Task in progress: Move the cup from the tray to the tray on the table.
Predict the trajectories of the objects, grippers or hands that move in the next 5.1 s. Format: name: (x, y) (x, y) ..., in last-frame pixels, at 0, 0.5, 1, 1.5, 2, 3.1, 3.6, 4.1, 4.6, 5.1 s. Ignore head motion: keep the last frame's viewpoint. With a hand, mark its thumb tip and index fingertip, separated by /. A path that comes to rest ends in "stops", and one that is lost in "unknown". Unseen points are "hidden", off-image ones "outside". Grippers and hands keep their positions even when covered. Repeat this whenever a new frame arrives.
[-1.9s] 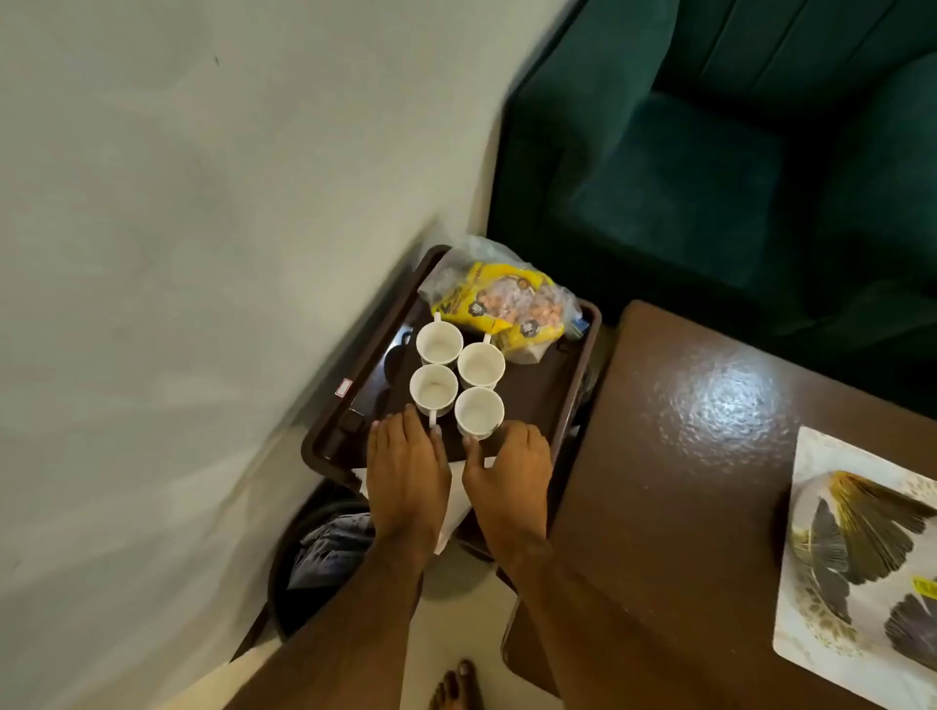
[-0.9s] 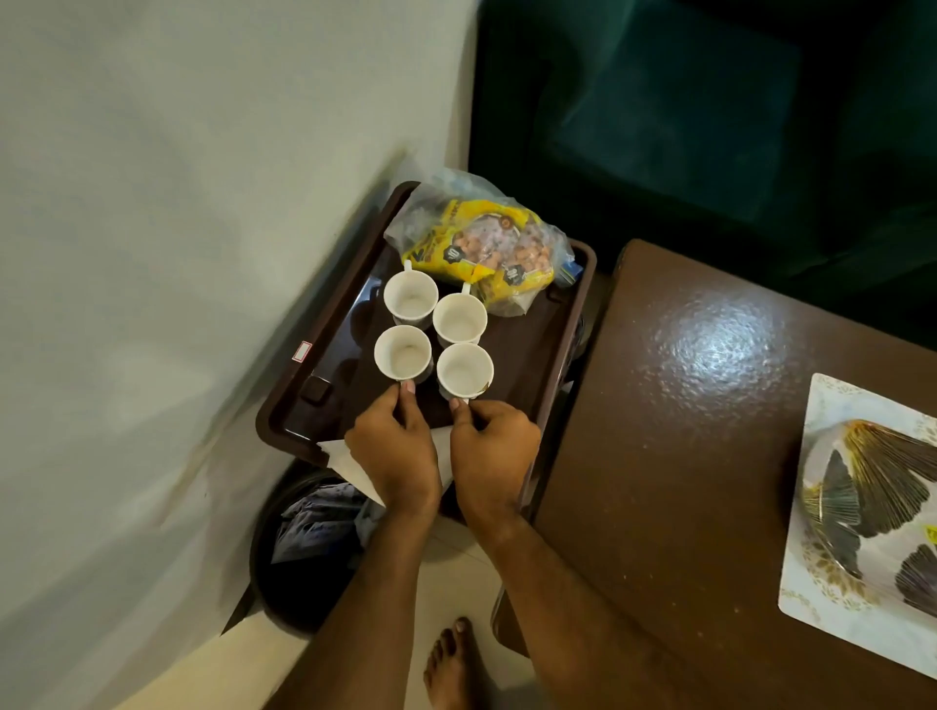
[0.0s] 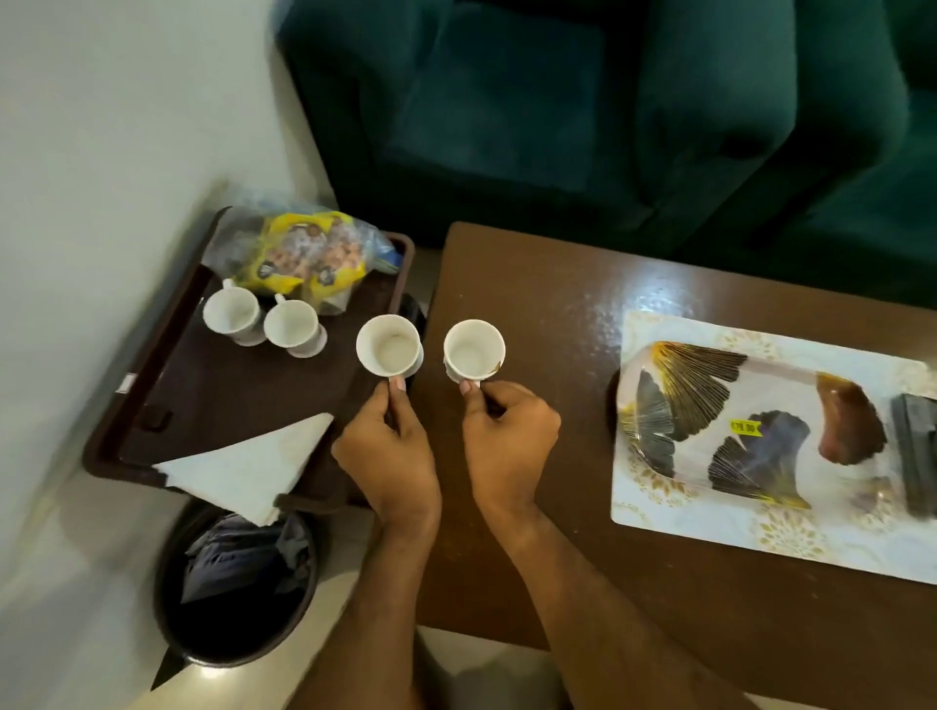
small white cup: (389, 347) (615, 389) (732, 436) (735, 442) (738, 445) stops
small white cup: (474, 351) (686, 402) (807, 448) (813, 458) (817, 461) stops
left hand: (393, 381)/(411, 400) (625, 424)/(634, 465) (745, 470)/(754, 495) (760, 474)/(759, 492) (769, 475)/(757, 475) (767, 478)/(749, 480) (638, 464)/(595, 424) (340, 405)/(310, 363) (216, 361)/(216, 296) (209, 359)/(230, 291)
right hand: (471, 386)/(470, 412) (680, 433)/(673, 447) (799, 476)/(795, 498) (809, 488)/(804, 498) (812, 492)/(808, 509) (834, 496)/(856, 490) (657, 455)/(695, 412) (390, 408)/(411, 346) (320, 361)/(285, 301) (301, 339)/(260, 299)

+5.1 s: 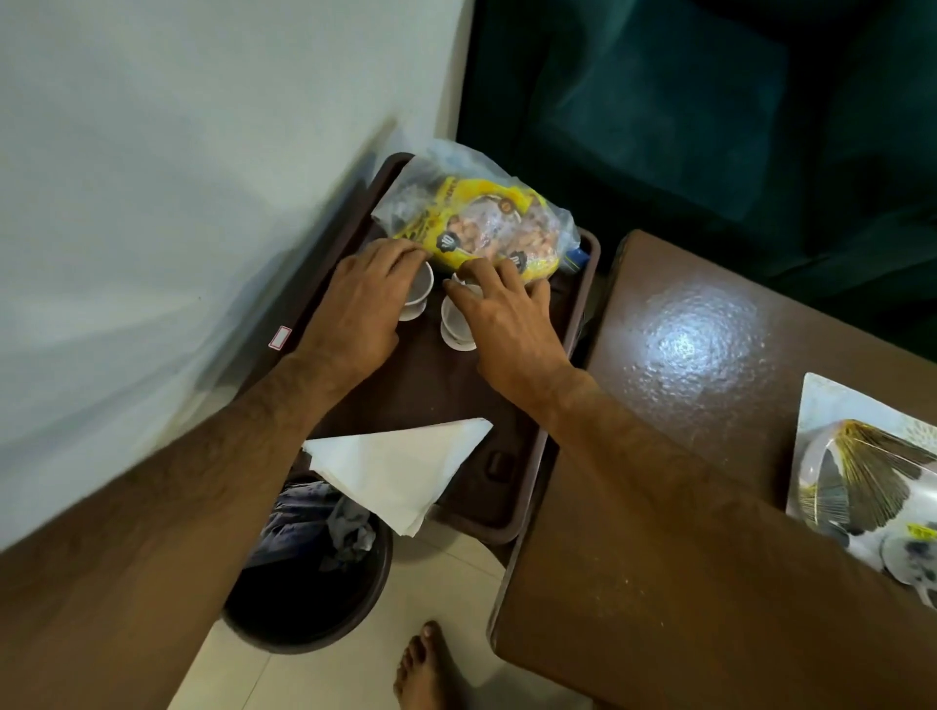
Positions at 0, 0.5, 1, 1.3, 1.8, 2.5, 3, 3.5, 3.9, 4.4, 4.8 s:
small white cup: (414, 285) (400, 305) (394, 325) (393, 327) (397, 327) (485, 330) (752, 383) outside outside outside outside
small white cup: (458, 318) (450, 337) (460, 340) (465, 339) (465, 339) (549, 329) (788, 388) outside outside outside outside
left hand: (376, 329)/(417, 258) (381, 342)/(379, 278) (384, 358)/(364, 328) (393, 357)/(373, 352) (403, 355)/(401, 353) (489, 366)/(493, 382) (755, 421)/(749, 437) outside outside outside/(930, 507) outside
right hand: (489, 333)/(454, 276) (468, 372)/(469, 303) (453, 363)/(491, 343) (451, 361)/(480, 367) (465, 370)/(462, 378) (553, 367)/(547, 389) (807, 434)/(797, 444) outside outside outside outside

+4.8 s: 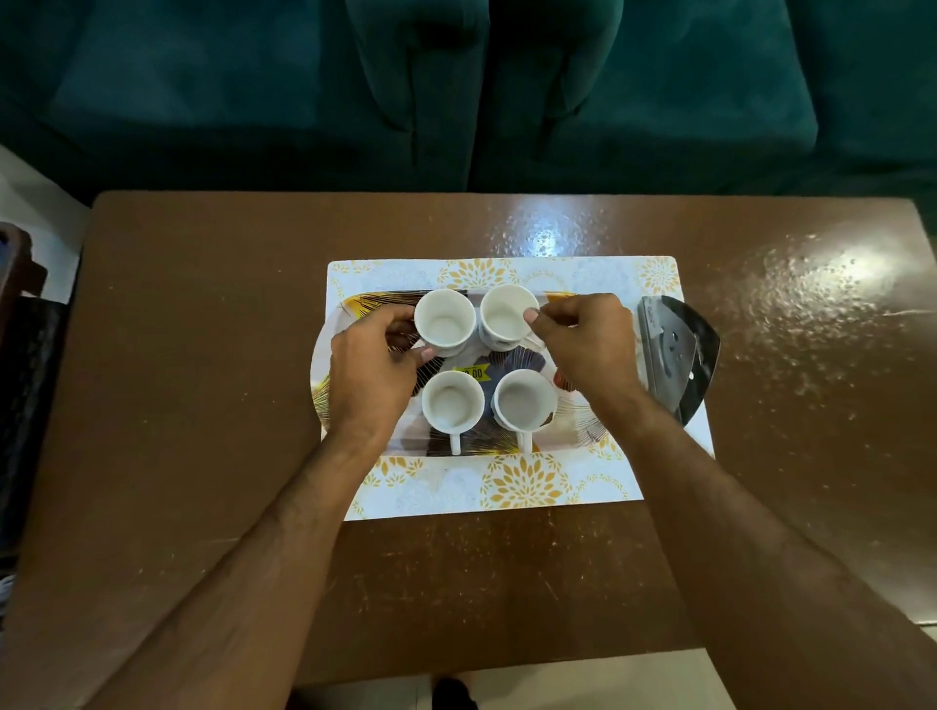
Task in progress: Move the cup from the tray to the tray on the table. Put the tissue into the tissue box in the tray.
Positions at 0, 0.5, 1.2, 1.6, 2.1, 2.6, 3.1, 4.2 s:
small white cup: (445, 319) (450, 337) (454, 333) (461, 333) (461, 332) (462, 330) hidden hidden
small white cup: (508, 315) (508, 334) (511, 336) (517, 335) (516, 336) (513, 335) hidden hidden
left hand: (434, 349)/(423, 315) (413, 332)/(445, 297) (428, 327)/(436, 309) (433, 319)/(446, 302) (430, 316)/(445, 301) (428, 306)/(435, 290) (333, 325)/(298, 283) outside
right hand: (529, 310)/(536, 324) (533, 309)/(517, 294) (542, 318)/(527, 293) (550, 315)/(527, 290) (551, 319)/(526, 291) (541, 315)/(530, 287) (383, 311)/(420, 256) outside

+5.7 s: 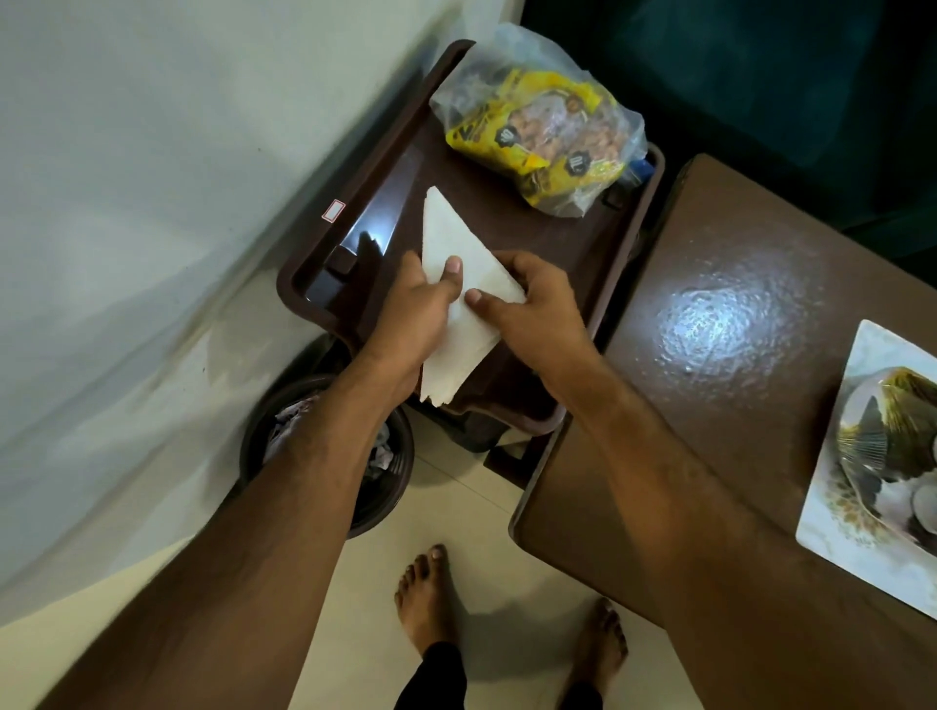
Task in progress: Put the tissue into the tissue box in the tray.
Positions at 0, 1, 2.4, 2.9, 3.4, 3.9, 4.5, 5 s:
folded white tissue: (460, 293) (607, 323) outside outside outside outside outside outside
left hand: (451, 255)/(447, 257) (553, 280)/(548, 265) outside outside outside outside outside outside
right hand: (469, 289)/(481, 261) (606, 289)/(614, 276) outside outside outside outside outside outside

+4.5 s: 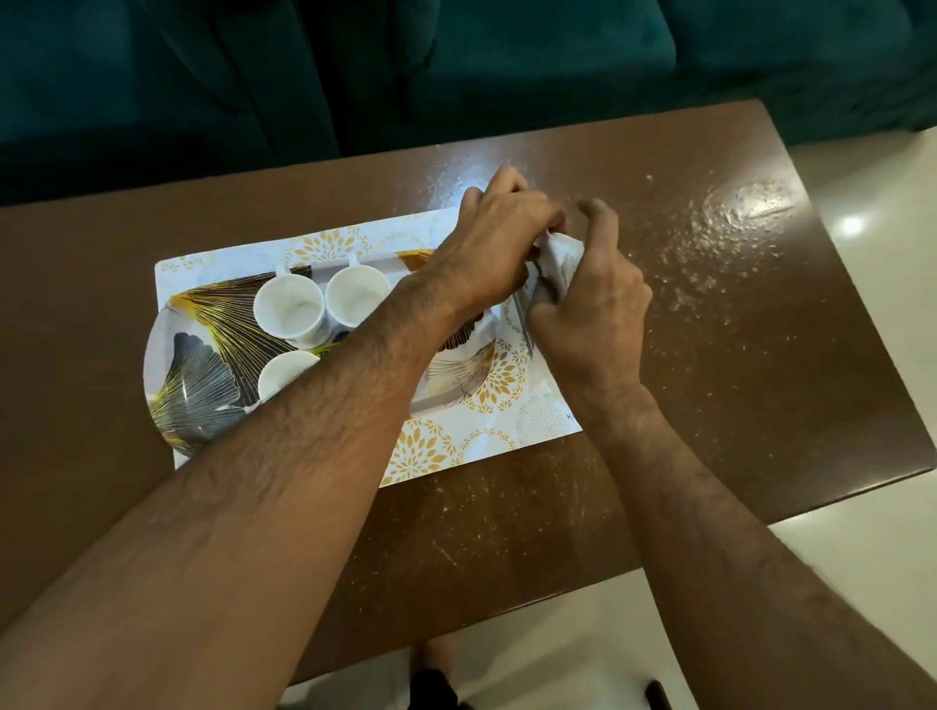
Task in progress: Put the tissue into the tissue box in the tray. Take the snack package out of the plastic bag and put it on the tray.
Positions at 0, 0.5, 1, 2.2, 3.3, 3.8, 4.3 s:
folded white tissue: (561, 261) (560, 283) (558, 286) (544, 285) hidden hidden hidden
left hand: (516, 252)/(557, 231) (519, 233)/(553, 232) (510, 263)/(562, 254) (497, 277)/(518, 230) outside outside outside
right hand: (549, 278)/(588, 203) (545, 322)/(604, 241) (561, 305)/(588, 272) (539, 296)/(569, 269) outside outside outside

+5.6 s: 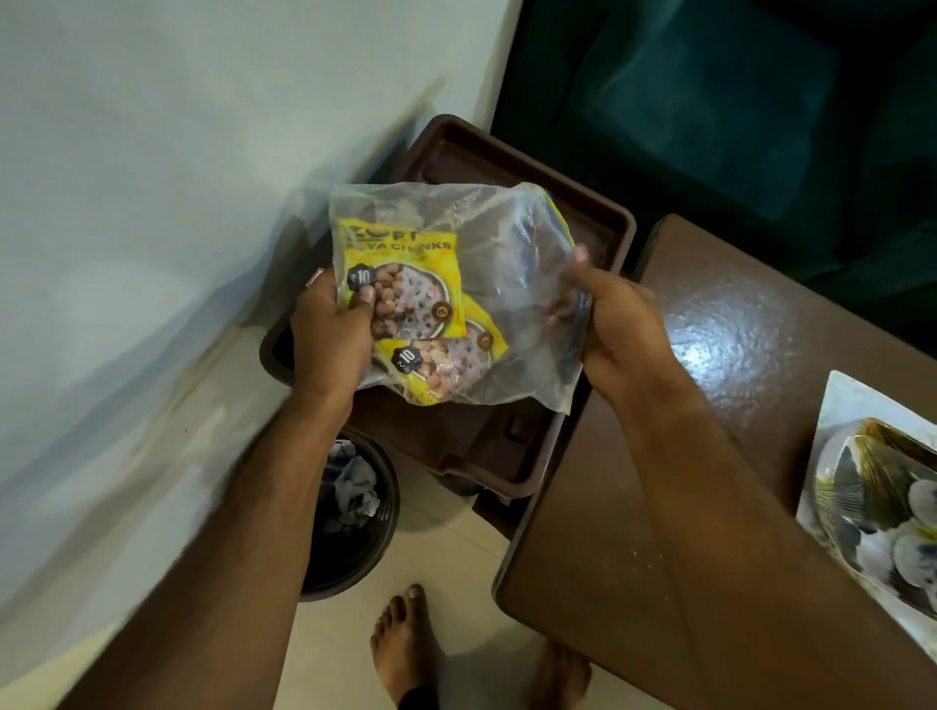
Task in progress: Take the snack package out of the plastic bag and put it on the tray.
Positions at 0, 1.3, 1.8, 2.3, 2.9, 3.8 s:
translucent plastic bag: (461, 290) (475, 270) (472, 265) (490, 244) (503, 198) (517, 198)
yellow snack packet: (403, 281) (445, 258) (471, 296) (472, 293) (476, 252) (478, 267)
yellow snack packet: (447, 356) (493, 308) (484, 332) (475, 355) stops
left hand: (363, 279)/(367, 272) (405, 203)/(422, 178) (436, 264)/(411, 231) (442, 215)/(419, 188) (439, 166)/(415, 157) (429, 168)/(409, 205)
right hand: (568, 258)/(552, 278) (568, 246)/(575, 205) (559, 236)/(584, 197) (566, 252)/(587, 232) (603, 210)/(641, 191) (601, 215)/(627, 198)

